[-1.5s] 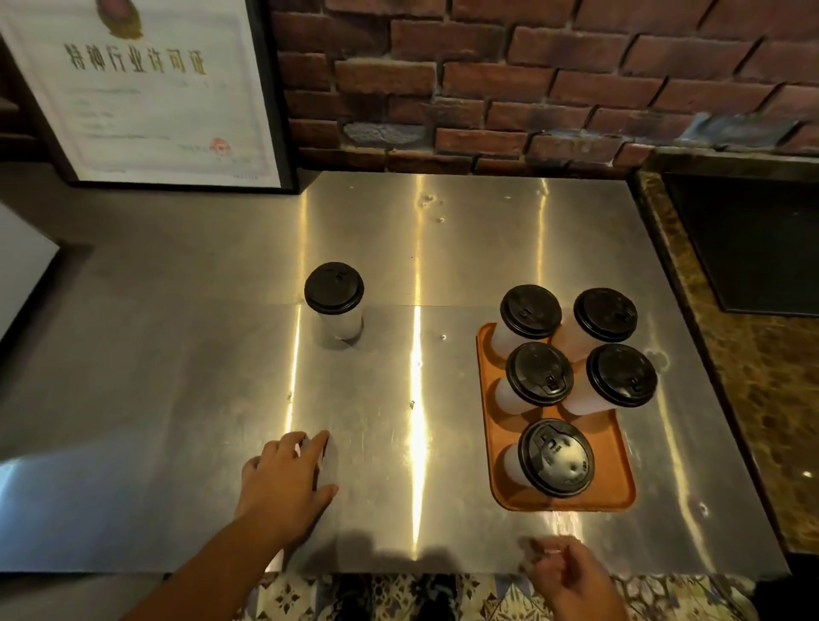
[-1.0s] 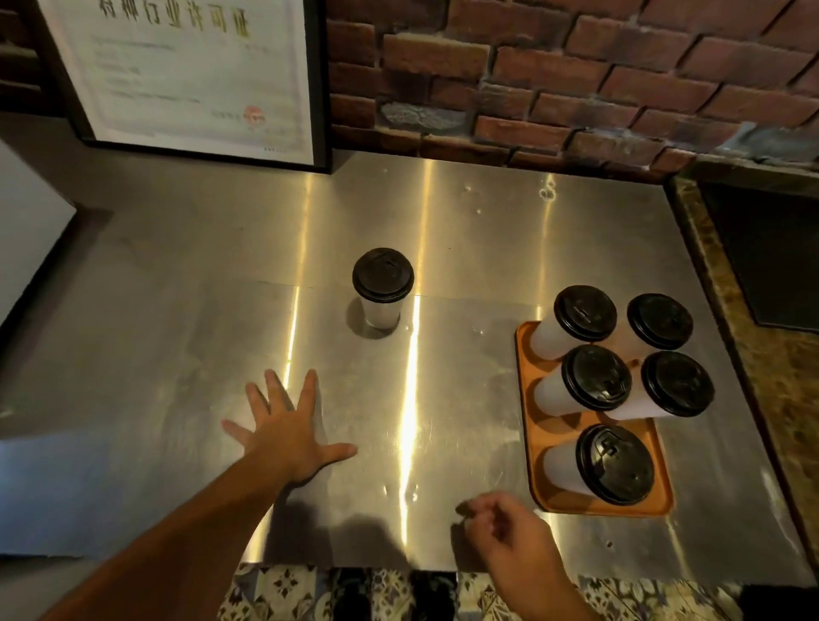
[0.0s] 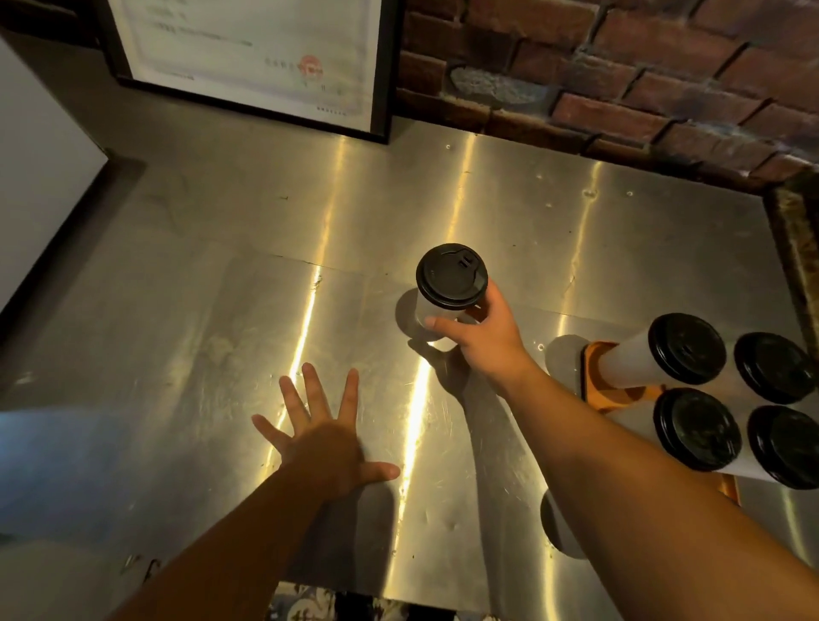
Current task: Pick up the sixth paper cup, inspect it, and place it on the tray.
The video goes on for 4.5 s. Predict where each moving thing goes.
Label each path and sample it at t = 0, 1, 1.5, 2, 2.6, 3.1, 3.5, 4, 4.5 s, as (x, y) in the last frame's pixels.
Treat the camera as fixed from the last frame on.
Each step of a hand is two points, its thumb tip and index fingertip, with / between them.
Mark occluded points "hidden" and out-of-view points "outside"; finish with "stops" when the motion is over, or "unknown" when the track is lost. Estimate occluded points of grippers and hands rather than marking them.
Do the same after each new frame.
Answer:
white paper cup with black lid: (448, 289) (512, 310) outside hidden hidden hidden hidden hidden hidden
left hand: (408, 455)/(347, 365) (400, 468)/(344, 368) outside/(643, 327) unknown
right hand: (426, 322)/(455, 274) (485, 347)/(521, 265) unknown

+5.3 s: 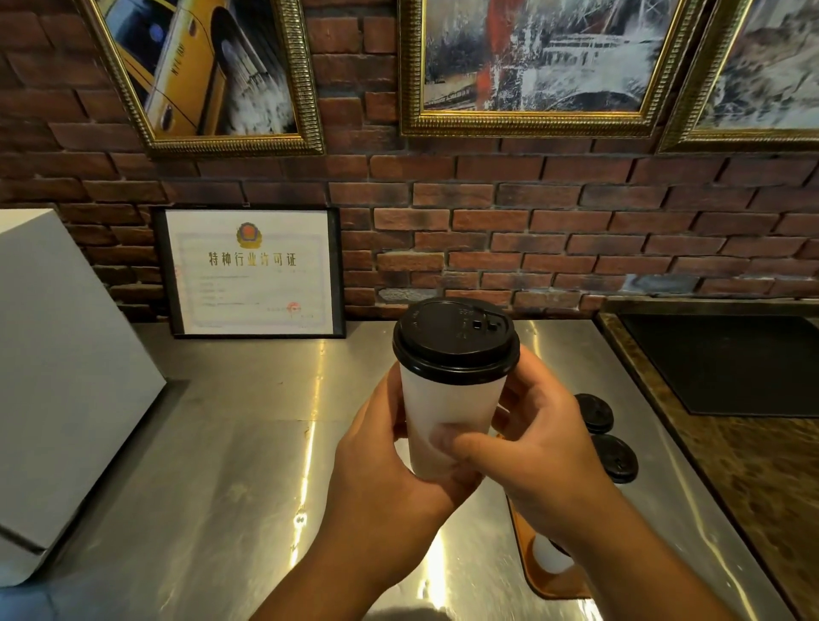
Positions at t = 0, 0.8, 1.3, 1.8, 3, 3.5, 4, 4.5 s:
white paper cup with black lid: (453, 387) (452, 376) (451, 372) (452, 366) (454, 371) (453, 377) (444, 377) (441, 377)
left hand: (502, 470)/(440, 365) (497, 468)/(431, 361) (499, 468)/(433, 350) (503, 466)/(432, 347) (502, 466)/(430, 351) (497, 468)/(431, 360) (486, 463)/(426, 363) (489, 465)/(431, 361)
right hand: (427, 447)/(464, 344) (435, 418)/(457, 325) (432, 412)/(462, 324) (437, 404)/(467, 318) (443, 401)/(465, 319) (437, 410)/(466, 325) (434, 426)/(458, 328) (419, 445)/(448, 332)

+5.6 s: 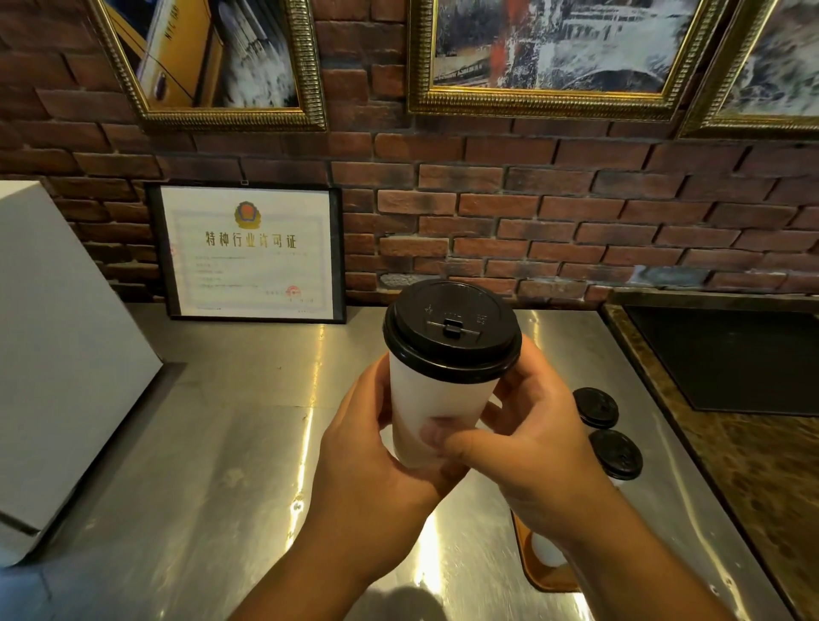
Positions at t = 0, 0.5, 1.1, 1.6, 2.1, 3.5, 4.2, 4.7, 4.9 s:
left hand: (484, 468)/(429, 359) (491, 462)/(416, 344) (489, 464)/(405, 332) (497, 472)/(408, 334) (503, 468)/(404, 334) (502, 476)/(413, 344) (504, 470)/(416, 337) (506, 459)/(418, 333) (504, 450)/(410, 327)
right hand: (420, 448)/(456, 333) (421, 433)/(452, 326) (423, 428)/(467, 316) (430, 419)/(471, 314) (433, 410)/(465, 314) (440, 413)/(462, 318) (441, 402)/(468, 312) (429, 394)/(471, 305) (428, 388)/(465, 303)

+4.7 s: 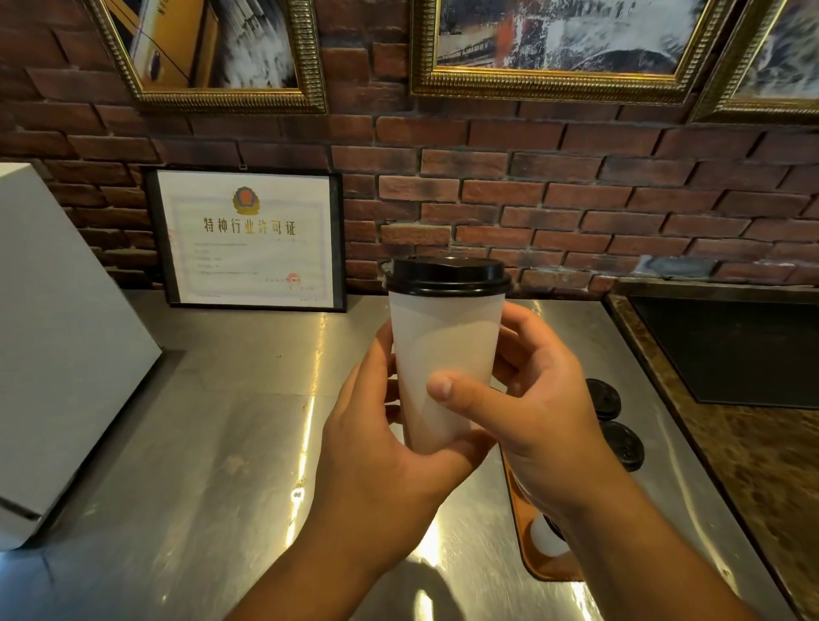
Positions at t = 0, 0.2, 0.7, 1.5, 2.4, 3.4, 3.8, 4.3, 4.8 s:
white paper cup with black lid: (445, 352) (443, 347) (443, 348) (444, 346) (446, 347) (440, 345) (435, 347) (434, 358) (434, 367)
left hand: (509, 454)/(418, 322) (507, 445)/(410, 316) (495, 438)/(420, 321) (488, 435)/(414, 323) (482, 439)/(421, 333) (475, 431)/(418, 327) (473, 432)/(415, 328) (487, 453)/(413, 334) (480, 469)/(411, 345)
right hand: (429, 386)/(474, 293) (428, 380)/(468, 291) (431, 383)/(454, 293) (421, 396)/(463, 304) (418, 417)/(458, 311) (419, 414)/(442, 308) (414, 418)/(434, 311) (408, 434)/(435, 320) (415, 436)/(442, 322)

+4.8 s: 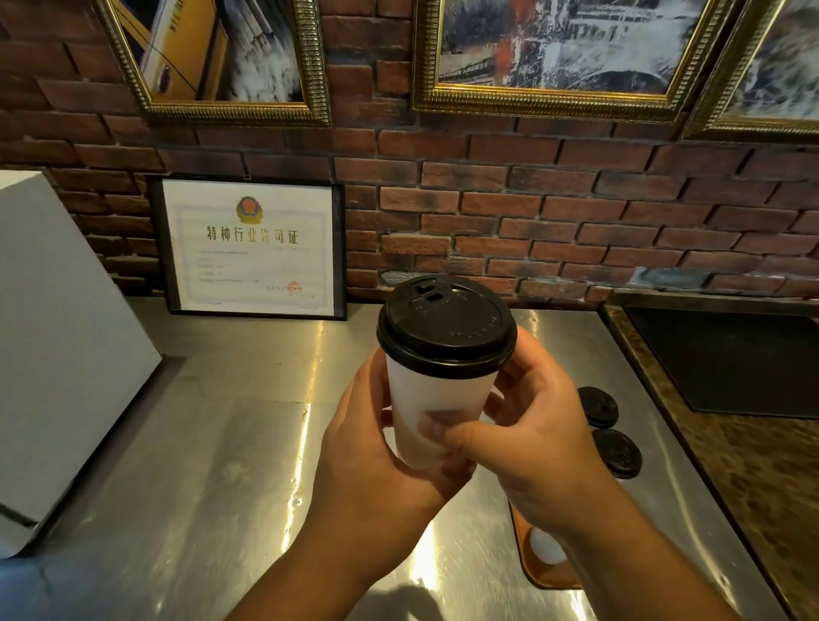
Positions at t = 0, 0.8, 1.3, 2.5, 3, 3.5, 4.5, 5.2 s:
white paper cup with black lid: (442, 370) (453, 381) (452, 388) (450, 394) (452, 393) (453, 392) (453, 383) (465, 390)
left hand: (487, 469)/(420, 349) (501, 483)/(420, 354) (506, 499)/(416, 351) (506, 497)/(419, 358) (508, 498)/(418, 354) (503, 495)/(418, 363) (504, 473)/(424, 347) (506, 492)/(436, 359)
right hand: (424, 437)/(450, 328) (433, 432)/(474, 327) (432, 428)/(469, 328) (442, 437)/(471, 338) (432, 430)/(477, 335) (423, 441)/(480, 337) (468, 416)/(490, 334) (530, 342)/(468, 318)

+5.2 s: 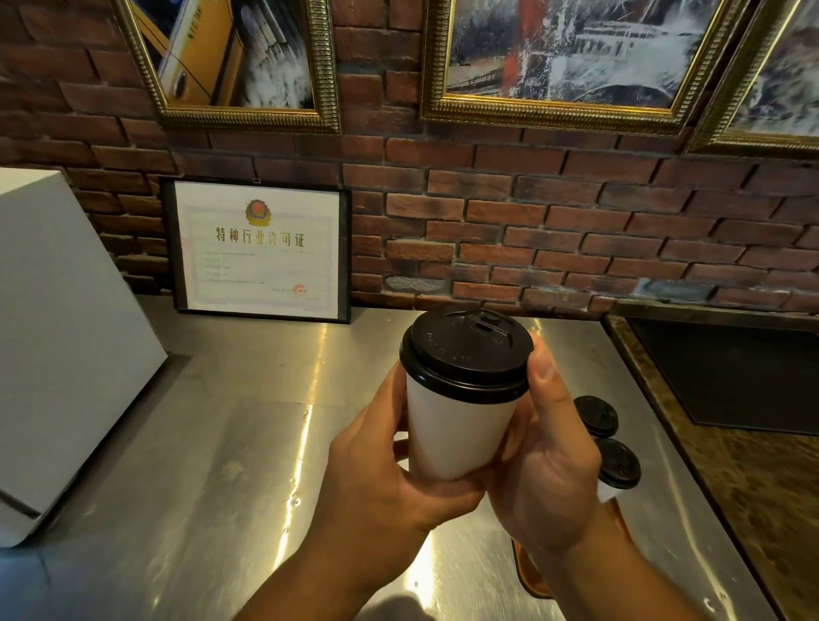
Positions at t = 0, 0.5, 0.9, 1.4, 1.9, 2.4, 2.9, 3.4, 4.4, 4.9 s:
white paper cup with black lid: (462, 391) (470, 392) (492, 406) (495, 414) (479, 393) (473, 404) (467, 399) (480, 401) (563, 430) (675, 484)
left hand: (499, 491)/(435, 360) (515, 498)/(447, 361) (529, 510)/(475, 375) (535, 512)/(475, 381) (528, 486)/(458, 357) (512, 495)/(444, 373) (510, 480)/(442, 361) (518, 492)/(454, 371) (580, 500)/(534, 396) (481, 539)/(446, 494)
right hand: (524, 344)/(467, 321) (546, 325)/(477, 307) (570, 289)/(456, 323) (566, 296)/(457, 340) (497, 360)/(511, 278) (459, 399)/(518, 287) (469, 407)/(517, 295) (472, 436)/(499, 353) (556, 478)/(573, 389) (674, 527)/(666, 454)

